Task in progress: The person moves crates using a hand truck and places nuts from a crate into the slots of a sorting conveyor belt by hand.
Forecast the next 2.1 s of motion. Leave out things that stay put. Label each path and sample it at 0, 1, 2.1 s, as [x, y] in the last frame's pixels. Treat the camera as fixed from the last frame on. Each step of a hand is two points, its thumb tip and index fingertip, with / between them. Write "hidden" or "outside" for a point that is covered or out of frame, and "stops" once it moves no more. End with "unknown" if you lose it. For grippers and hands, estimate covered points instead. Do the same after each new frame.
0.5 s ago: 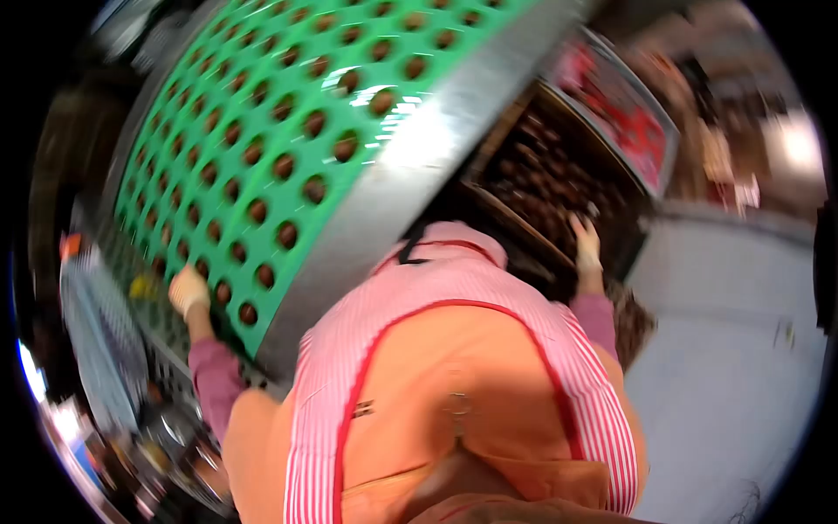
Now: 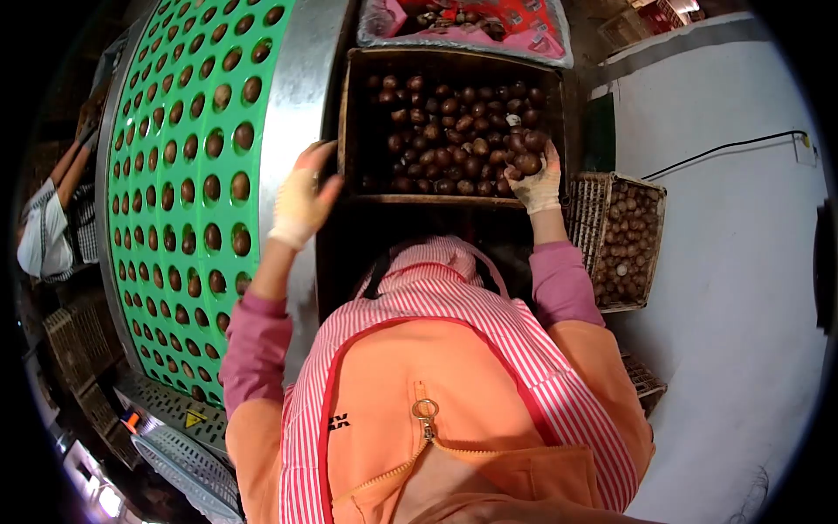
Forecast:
handful of brown nuts: [526, 156] [543, 157] [219, 249]
left hand: [332, 181]/[327, 145] [399, 142]/[409, 123] [218, 364]/[215, 350]
right hand: [550, 141]/[532, 136] [561, 150]/[540, 144] [233, 263]/[211, 243]

